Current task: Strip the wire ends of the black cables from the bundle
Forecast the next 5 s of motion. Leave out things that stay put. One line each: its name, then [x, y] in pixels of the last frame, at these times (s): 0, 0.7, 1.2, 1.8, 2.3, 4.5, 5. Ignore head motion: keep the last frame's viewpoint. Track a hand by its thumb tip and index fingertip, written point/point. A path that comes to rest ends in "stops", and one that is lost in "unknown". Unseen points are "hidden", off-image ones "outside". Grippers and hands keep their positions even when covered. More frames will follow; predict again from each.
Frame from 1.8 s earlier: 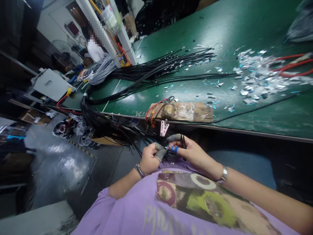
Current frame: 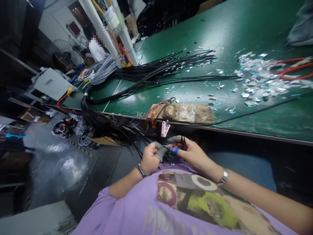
left hand: [169, 147]/[162, 151] [171, 147]/[163, 151] [173, 144]/[167, 148] [171, 146]/[166, 150] [168, 145]/[164, 150] [165, 154]/[162, 156] [166, 156]/[163, 158]
right hand: [168, 148]/[169, 143] [168, 145]/[171, 141] [171, 143]/[174, 138] [175, 143]/[173, 139] [171, 144]/[173, 149] [168, 152]/[173, 155] [163, 152]/[171, 154]

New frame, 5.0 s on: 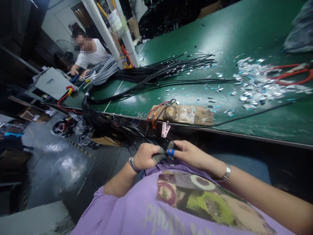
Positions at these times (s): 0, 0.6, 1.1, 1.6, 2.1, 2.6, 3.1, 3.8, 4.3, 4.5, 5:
bunch of black cables: [146, 138] [141, 135] [144, 137] [145, 138] [145, 139] [145, 139] [144, 137] [142, 133] [143, 133] [142, 137] [145, 139]
small black snips: hidden hidden [175, 137] [173, 138] [169, 145] hidden hidden hidden hidden hidden hidden
left hand: [166, 156]/[163, 158] [160, 143]/[158, 146] [161, 149]/[161, 152] [159, 147]/[156, 152] [154, 149]/[152, 151] [157, 149]/[154, 153] [162, 152]/[159, 153] [161, 142]/[161, 141] [163, 143]/[162, 141] [161, 145]/[160, 147] [156, 145]/[157, 151]
right hand: [163, 152]/[171, 154] [166, 129]/[169, 140] [162, 145]/[169, 142] [160, 142]/[165, 142] [156, 150]/[155, 146] [159, 148]/[160, 150] [166, 139]/[169, 148] [165, 122]/[165, 133] [168, 123]/[166, 134] [167, 131]/[167, 142] [160, 151]/[162, 148]

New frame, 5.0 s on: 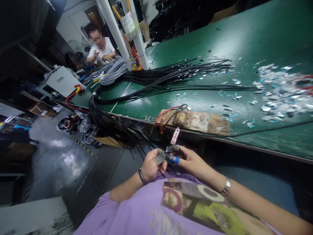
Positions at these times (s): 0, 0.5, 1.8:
left hand: [164, 152]/[164, 157] [177, 161]/[168, 164] [169, 152]/[165, 160]
right hand: [168, 158]/[169, 155] [177, 146]/[178, 154] [184, 159]/[178, 162]

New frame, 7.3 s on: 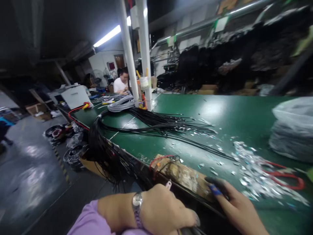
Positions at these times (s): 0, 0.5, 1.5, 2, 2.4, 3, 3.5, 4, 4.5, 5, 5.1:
bunch of black cables: [134, 180] [137, 197] [144, 188] stops
left hand: outside/[185, 225] [146, 207]/[142, 218] [159, 210]/[153, 215] [166, 226]/[156, 224] [163, 215]/[155, 216] [164, 215]/[155, 216] [168, 227]/[159, 223] [166, 232]/[159, 231] [159, 223]/[157, 222] [157, 217]/[157, 221] [157, 218]/[157, 221]
right hand: [213, 187]/[207, 181] [212, 201]/[205, 192] [163, 212]/[164, 211] [163, 208]/[168, 221] [163, 213]/[164, 211] [171, 210]/[172, 211] [169, 220]/[169, 224] [171, 223]/[175, 234] [173, 218]/[170, 229] [170, 216]/[168, 226] [170, 216]/[170, 228]

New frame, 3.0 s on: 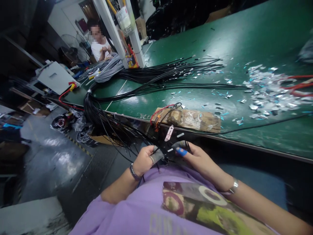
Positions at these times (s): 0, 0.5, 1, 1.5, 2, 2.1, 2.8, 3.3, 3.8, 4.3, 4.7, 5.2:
left hand: [167, 154]/[160, 157] [172, 161]/[164, 161] [171, 165]/[165, 166] [165, 161]/[163, 161] [162, 158]/[162, 160] [162, 158]/[163, 160] [168, 157]/[162, 159] [169, 160]/[165, 162] [167, 158]/[164, 160] [171, 164]/[164, 164] [167, 158]/[162, 161] [167, 161]/[161, 163]
right hand: [174, 149]/[175, 150] [173, 157]/[173, 159] [174, 159]/[179, 165] [175, 154]/[174, 162] [173, 154]/[172, 161] [173, 154]/[174, 162] [169, 154]/[171, 157] [175, 154]/[174, 157] [179, 156]/[178, 157] [178, 159]/[178, 161] [185, 160]/[175, 153] [176, 162]/[173, 164]

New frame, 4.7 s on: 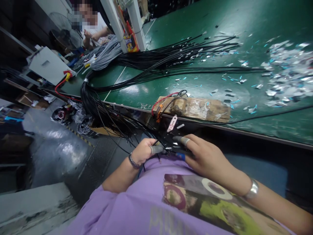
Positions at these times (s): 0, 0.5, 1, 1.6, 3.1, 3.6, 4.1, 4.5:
left hand: [169, 149]/[163, 152] [169, 152]/[162, 153] [168, 148]/[162, 152] [175, 160]/[164, 161] [170, 145]/[163, 149] [174, 150]/[165, 152] [168, 151]/[162, 152] [175, 155]/[165, 154]
right hand: [187, 150]/[176, 143] [178, 153]/[174, 155] [176, 147]/[174, 148] [171, 151]/[176, 155] [169, 146]/[172, 141] [170, 146]/[173, 143] [167, 146]/[168, 142] [170, 148]/[171, 143]

